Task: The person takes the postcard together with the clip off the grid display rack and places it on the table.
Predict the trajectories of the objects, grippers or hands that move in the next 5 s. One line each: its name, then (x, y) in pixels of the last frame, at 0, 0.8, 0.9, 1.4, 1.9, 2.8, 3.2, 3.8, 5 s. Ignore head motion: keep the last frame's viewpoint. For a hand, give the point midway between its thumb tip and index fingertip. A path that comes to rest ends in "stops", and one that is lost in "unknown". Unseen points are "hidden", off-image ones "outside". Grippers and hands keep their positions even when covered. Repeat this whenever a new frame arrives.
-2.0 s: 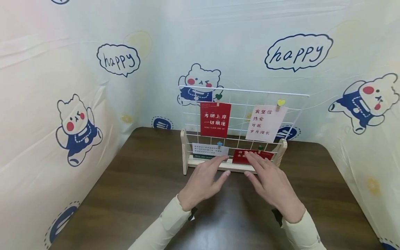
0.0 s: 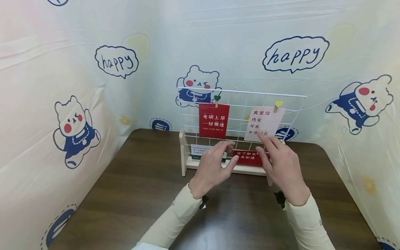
left hand: (231, 152) (233, 146) (233, 146) (234, 143) (236, 140) (240, 136) (241, 133) (242, 131) (244, 127)
right hand: (252, 142) (256, 135) (255, 134) (259, 130) (264, 124) (271, 117) (273, 114) (272, 109) (276, 101)

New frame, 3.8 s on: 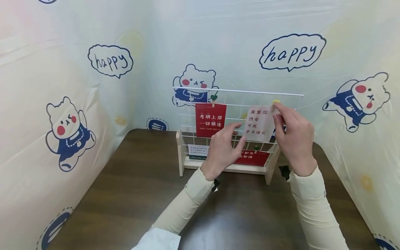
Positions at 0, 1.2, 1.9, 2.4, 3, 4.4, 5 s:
left hand: (239, 131) (241, 127) (243, 125) (243, 123) stops
right hand: (269, 109) (273, 100) (269, 99) (270, 99) (270, 98) (273, 97) (278, 99)

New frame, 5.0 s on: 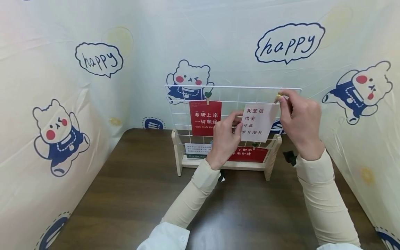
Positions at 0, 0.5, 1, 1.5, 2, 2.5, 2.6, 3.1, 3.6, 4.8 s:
pale pink postcard with red writing: (259, 122) (256, 122) (253, 125) (249, 127) (246, 130) (241, 133) (240, 134) (237, 139) (233, 143) (221, 151)
wooden clip with yellow heart: (278, 99) (279, 104) (284, 109) (284, 114) (285, 118) (286, 123) (287, 124) (289, 128) (290, 131) (290, 137)
left hand: (240, 118) (236, 119) (233, 120) (229, 123) (227, 126) (222, 128) (221, 129) (217, 134) (214, 138) (204, 146)
right hand: (274, 94) (276, 100) (281, 106) (280, 111) (281, 116) (283, 122) (283, 123) (287, 126) (287, 129) (288, 134)

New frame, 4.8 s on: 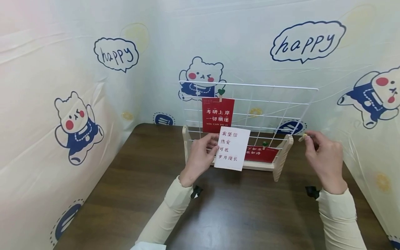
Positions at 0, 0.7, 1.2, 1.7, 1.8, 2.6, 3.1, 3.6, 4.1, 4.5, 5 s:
pale pink postcard with red writing: (232, 149) (225, 152) (222, 156) (216, 158) (214, 159) (204, 163) (198, 167) (193, 169) (188, 171) (183, 173) (178, 175)
wooden clip with yellow heart: (303, 138) (301, 140) (301, 144) (302, 145) (302, 146) (302, 150) (299, 153) (299, 157) (298, 161) (297, 163) (297, 166)
left hand: (214, 143) (208, 147) (205, 150) (199, 152) (197, 153) (186, 158) (182, 162) (176, 164) (170, 166) (165, 169) (160, 170)
right hand: (301, 135) (299, 138) (299, 142) (300, 144) (300, 144) (300, 149) (297, 151) (297, 155) (295, 160) (294, 163) (293, 167)

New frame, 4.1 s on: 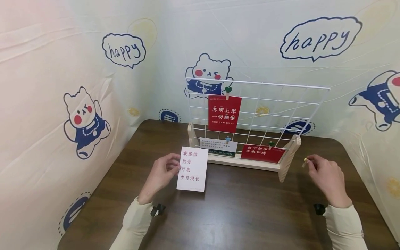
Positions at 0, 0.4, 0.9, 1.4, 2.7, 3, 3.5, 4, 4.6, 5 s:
pale pink postcard with red writing: (193, 169) (187, 171) (183, 173) (178, 173) (172, 174) (171, 175) (171, 176) (171, 178) (169, 179) (169, 181)
wooden clip with yellow heart: (305, 162) (305, 164) (304, 167) (301, 172) (301, 182) stops
left hand: (175, 164) (170, 166) (165, 167) (162, 169) (156, 169) (156, 170) (156, 169) (155, 171) (154, 172) (153, 174)
right hand: (303, 161) (301, 164) (300, 168) (298, 172) (298, 179) stops

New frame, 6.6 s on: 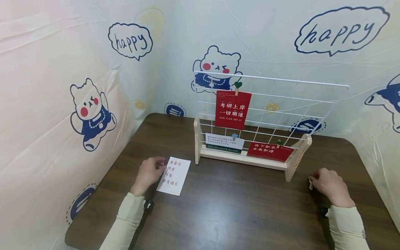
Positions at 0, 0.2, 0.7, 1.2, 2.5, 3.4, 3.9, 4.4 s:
left hand: (158, 164) (159, 160) (163, 151) (165, 146) (178, 141) (187, 140) (193, 140) (196, 139)
right hand: (306, 180) (307, 178) (310, 162) (312, 154) (305, 146) (293, 136) (286, 132) (278, 127)

